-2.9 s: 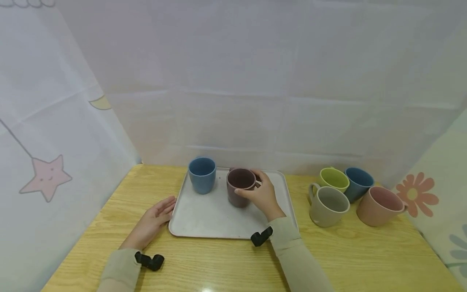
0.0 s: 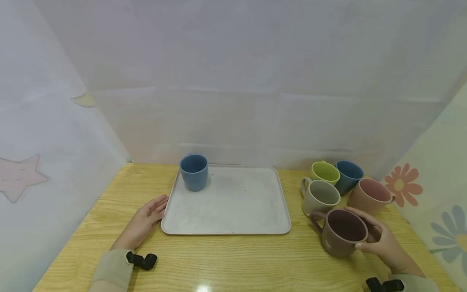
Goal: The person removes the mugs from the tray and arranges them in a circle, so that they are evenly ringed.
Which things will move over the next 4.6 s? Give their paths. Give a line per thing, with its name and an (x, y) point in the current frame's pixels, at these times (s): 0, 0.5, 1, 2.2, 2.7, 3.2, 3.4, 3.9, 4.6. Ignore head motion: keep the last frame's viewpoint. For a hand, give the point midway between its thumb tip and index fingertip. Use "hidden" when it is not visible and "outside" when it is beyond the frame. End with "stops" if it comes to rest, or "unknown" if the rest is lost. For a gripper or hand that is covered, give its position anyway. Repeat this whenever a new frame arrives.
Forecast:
right hand: (346, 225) (351, 222) (353, 219) (287, 182) (239, 179) (214, 176) (209, 173) (197, 169) (191, 167)

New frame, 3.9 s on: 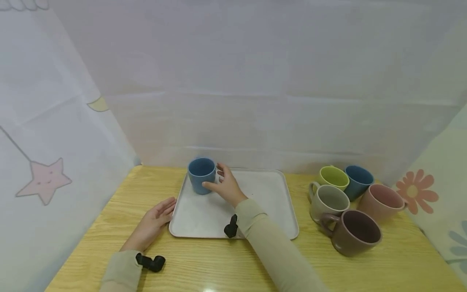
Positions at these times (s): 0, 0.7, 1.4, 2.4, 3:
light blue mug: (202, 175) (202, 176) (209, 182) (245, 193) (291, 199)
right hand: (204, 172) (198, 170) (205, 175) (241, 187) (291, 192)

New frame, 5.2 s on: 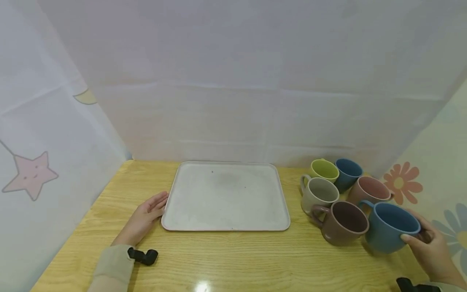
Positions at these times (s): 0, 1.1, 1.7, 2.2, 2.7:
light blue mug: (390, 227) (381, 225) (382, 226) (380, 223) hidden
right hand: (396, 220) (384, 220) stops

